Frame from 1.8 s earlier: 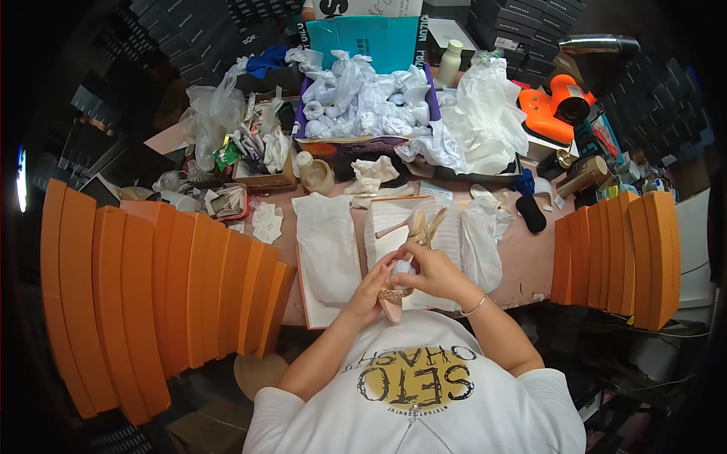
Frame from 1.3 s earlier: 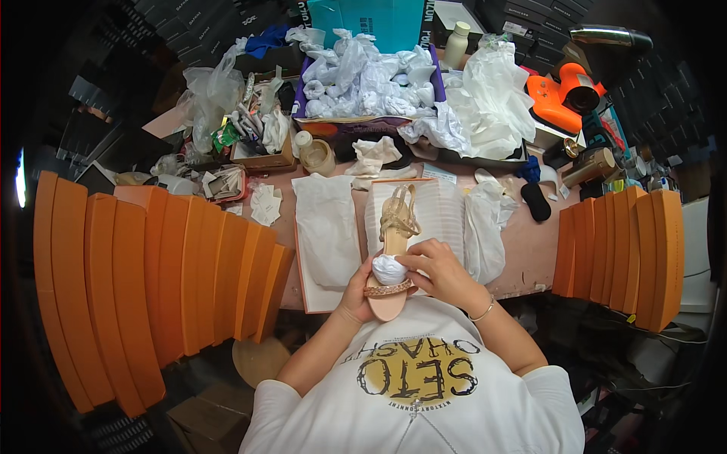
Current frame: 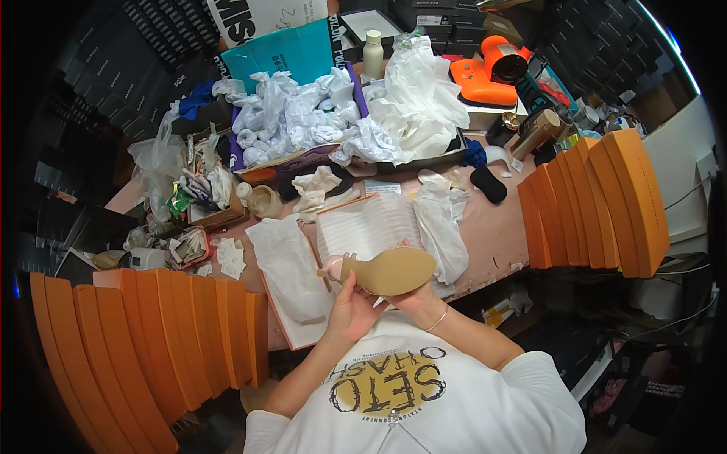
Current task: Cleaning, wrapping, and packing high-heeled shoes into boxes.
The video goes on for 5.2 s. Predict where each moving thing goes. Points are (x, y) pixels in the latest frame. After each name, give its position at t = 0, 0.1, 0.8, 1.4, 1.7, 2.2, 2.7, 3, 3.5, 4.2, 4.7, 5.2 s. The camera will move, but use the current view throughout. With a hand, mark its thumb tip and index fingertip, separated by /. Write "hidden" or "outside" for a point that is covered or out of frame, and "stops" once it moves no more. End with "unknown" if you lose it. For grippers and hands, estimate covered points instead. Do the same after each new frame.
pink high-heeled sandal: hidden hidden (412, 222) (341, 254) (356, 274) (363, 279) (343, 257) (344, 259) (359, 269) (346, 274) (331, 274) (354, 268)
white fabric shoe bag: (441, 227) (441, 227) (411, 222) (333, 267) (348, 283) (286, 270) stops
white ribbed foam sheet: (369, 230) (369, 230) (369, 230) (369, 230) (369, 230) (369, 230) (369, 230) (369, 230) (369, 230) (369, 230) (429, 229) (412, 254)
left hand: (351, 271)/(369, 267) (350, 270)/(366, 264) (390, 269)/(386, 245) (324, 288)/(330, 270) (306, 297)/(313, 286) (330, 263)/(358, 267) (324, 262)/(353, 251) (326, 268)/(354, 259) (339, 257)/(363, 248) (322, 262)/(339, 255) (322, 262)/(334, 243) (345, 255)/(354, 240)
right hand: (408, 242)/(396, 251) (406, 243)/(394, 253) (426, 233)/(421, 226) (371, 292)/(369, 274) (380, 249)/(377, 242) (386, 254)/(385, 233) (362, 306)/(361, 262) (354, 309)/(348, 279) (388, 247)/(360, 256) (377, 267)/(360, 267) (387, 226)/(388, 214) (443, 197)/(450, 184)

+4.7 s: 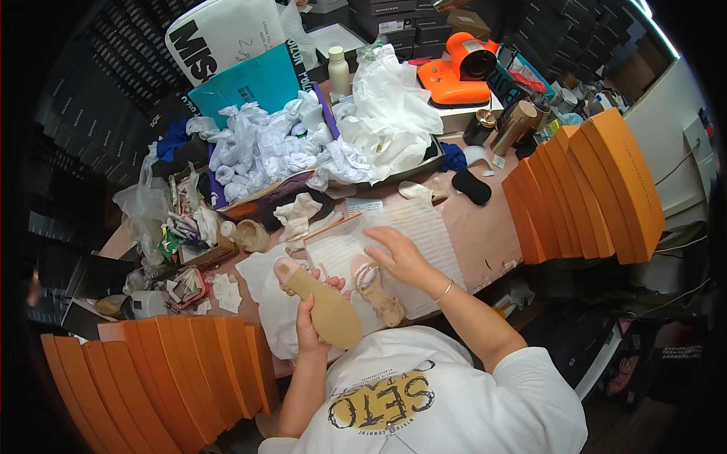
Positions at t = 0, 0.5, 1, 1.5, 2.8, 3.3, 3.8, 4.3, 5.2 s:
pink high-heeled sandal: (320, 303) (342, 294) (340, 297) (317, 324) (283, 317) (288, 317) (295, 334) (326, 334) (323, 340)
white ribbed foam sheet: (411, 247) (409, 263) stops
yellow and white cleaning sponge: (415, 192) (417, 193) (382, 257) (310, 318) (233, 225) (301, 203) (257, 243) (322, 357) (315, 343)
clear bottle with white cap: (244, 234) (244, 234) (244, 234) (244, 234) (244, 234) (279, 201) (249, 235) stops
left hand: (309, 293)/(320, 272) (331, 283)/(339, 267) (341, 298)/(343, 271) (306, 316)/(321, 294) (268, 310)/(277, 295) (271, 312)/(282, 294) (275, 329)/(286, 314) (309, 326)/(323, 313) (304, 327)/(320, 311)
right hand: (370, 249)/(369, 236) (427, 207)/(433, 193) (385, 263)/(387, 253) (329, 323)/(332, 311) (246, 237)/(231, 223) (296, 183)/(304, 168) (267, 249)/(267, 244) (342, 361)/(344, 351) (339, 345)/(336, 338)

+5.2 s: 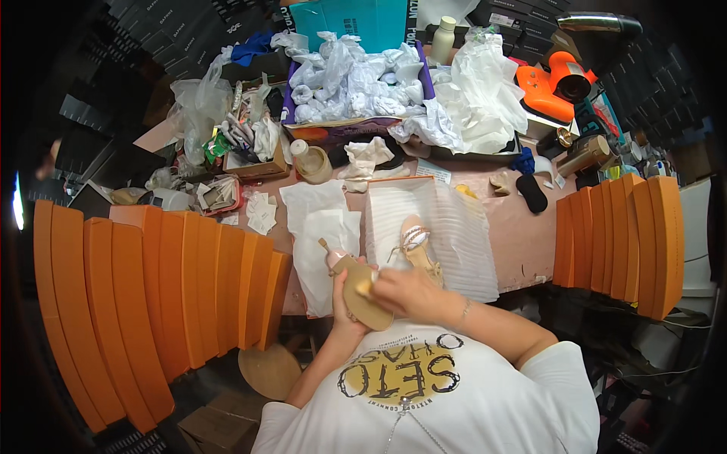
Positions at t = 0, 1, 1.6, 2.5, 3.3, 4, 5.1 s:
pink high-heeled sandal: (418, 250) (418, 250) (418, 250) (418, 250) (418, 250) (422, 254) (394, 288)
pink high-heeled sandal: (358, 288) (338, 271) (359, 271) (365, 279) (343, 275) (320, 241) (320, 241)
yellow and white cleaning sponge: (368, 286) (373, 280) (391, 238) (368, 281) (358, 311) (468, 270) (391, 280)
left hand: (343, 270)/(363, 258) (325, 271)/(335, 248) (349, 265)/(360, 246) (348, 258)/(376, 247) (329, 251)/(351, 245) (405, 271)/(421, 258) (386, 263)/(404, 267)
right hand: (381, 297)/(381, 288) (378, 284)/(386, 281) (393, 241)/(398, 241) (382, 295)/(373, 286) (366, 301)/(361, 295) (469, 254)/(460, 253) (406, 305)/(397, 298)

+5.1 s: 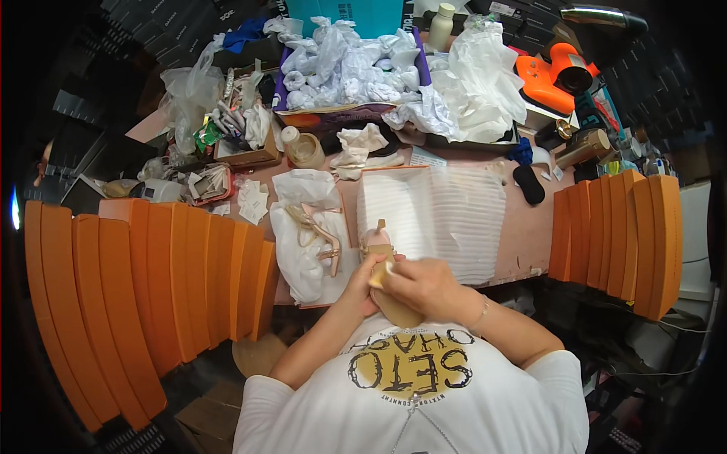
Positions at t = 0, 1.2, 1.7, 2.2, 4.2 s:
pink high-heeled sandal: (387, 278) (393, 227) (387, 217) (358, 249) (376, 278)
white fabric shoe bag: (309, 235) (309, 235) (309, 235) (309, 235) (339, 207)
yellow and white cleaning sponge: (384, 270) (449, 156) (466, 163) stops
left hand: (380, 252)/(398, 257) (388, 234)/(399, 217) (373, 245)/(365, 231) (323, 234)/(346, 224) (335, 246)/(334, 225)
right hand: (399, 296)/(390, 289) (449, 170)/(452, 159) (389, 221)/(384, 194) (403, 283)/(387, 225) (371, 256)/(364, 252)

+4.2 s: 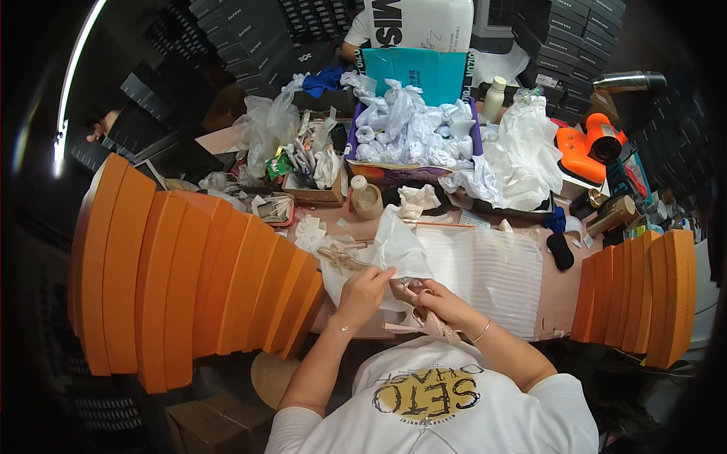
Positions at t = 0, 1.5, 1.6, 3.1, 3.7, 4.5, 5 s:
pink high-heeled sandal: (423, 309) (362, 251) (376, 255) hidden hidden hidden hidden
pink high-heeled sandal: (343, 261) hidden hidden (354, 262) (402, 301) (469, 279) (431, 298)
white fabric shoe bag: (398, 250) (361, 255) (374, 257) (448, 276) hidden hidden hidden
white fabric shoe bag: (344, 278) (344, 278) (344, 278) (344, 278) (344, 278) (406, 247) (394, 262)
left hand: (386, 283)/(390, 264) (362, 268)/(369, 262) (387, 283)/(388, 271) (395, 280)/(386, 268) (411, 309)/(407, 292) (380, 238)/(378, 233) (355, 281)/(366, 267)
right hand: (416, 296)/(410, 293) (430, 314)/(424, 289) (439, 307)/(436, 282) (438, 297)/(449, 281) (411, 310)/(392, 266) (483, 300)/(470, 261) (448, 291)/(411, 286)

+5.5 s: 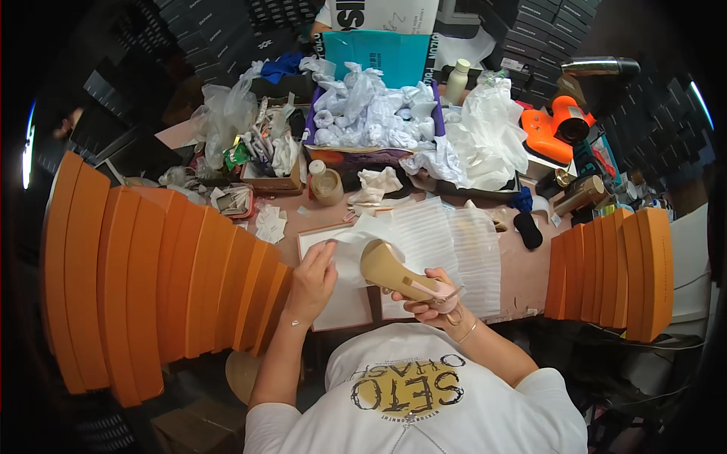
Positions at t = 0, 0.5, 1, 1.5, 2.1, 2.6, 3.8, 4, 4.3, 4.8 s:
pink high-heeled sandal: (409, 279) (423, 278) (402, 243) (402, 255) (373, 273) (329, 282) (375, 272) (377, 271) hidden hidden
white fabric shoe bag: (361, 247) (383, 242) (405, 236) (421, 264) (392, 283) (354, 288) (387, 271) (386, 274) (374, 284) (374, 284)
white ribbed foam sheet: (452, 247) (452, 247) (452, 247) (452, 247) (452, 247) (452, 247) (437, 280) (431, 280) (393, 269) (398, 270)
orange shoebox lid: (338, 279) (338, 279) (338, 279) (338, 279) (338, 279) (338, 279) (338, 279) (338, 279) (325, 277) (348, 262)
left hand: (331, 264)/(333, 243) (379, 293)/(395, 264) (404, 311)/(424, 296) (381, 305)/(346, 263) (337, 288)/(360, 280) (320, 316)/(316, 286) (403, 284)/(379, 266) (405, 279)/(385, 262) (345, 309)/(339, 299) (332, 310)/(339, 308)
right hand: (428, 268)/(393, 282) (436, 260)/(400, 274) (396, 267)/(389, 247) (398, 265)/(395, 244) (340, 297)/(340, 268) (414, 318)/(393, 306) (443, 337)/(442, 312) (438, 323)/(443, 295) (382, 318)/(383, 289) (395, 305)/(398, 281)

